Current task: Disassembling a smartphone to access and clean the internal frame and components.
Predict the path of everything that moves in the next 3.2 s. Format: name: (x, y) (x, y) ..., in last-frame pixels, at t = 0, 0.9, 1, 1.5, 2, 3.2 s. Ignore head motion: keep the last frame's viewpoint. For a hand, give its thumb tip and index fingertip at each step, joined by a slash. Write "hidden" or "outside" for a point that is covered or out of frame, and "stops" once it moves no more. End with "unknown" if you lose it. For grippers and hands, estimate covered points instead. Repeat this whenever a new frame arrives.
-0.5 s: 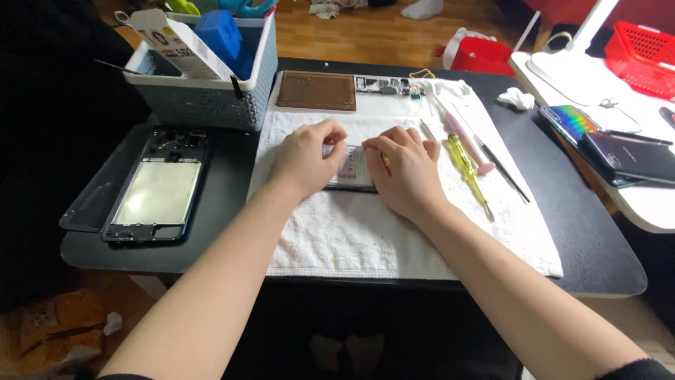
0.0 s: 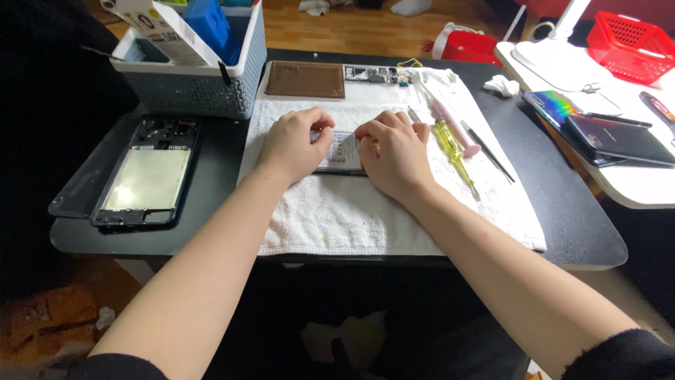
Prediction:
left hand: (327, 132)/(331, 133) (326, 134)/(331, 133) (325, 134)/(331, 133) (323, 132)/(330, 135) (223, 81)/(275, 88) (295, 94)/(315, 124)
right hand: (366, 140)/(359, 140) (387, 133)/(373, 130) (388, 132)/(373, 128) (450, 101)/(421, 103) (454, 97)/(411, 107) (405, 114)/(384, 134)

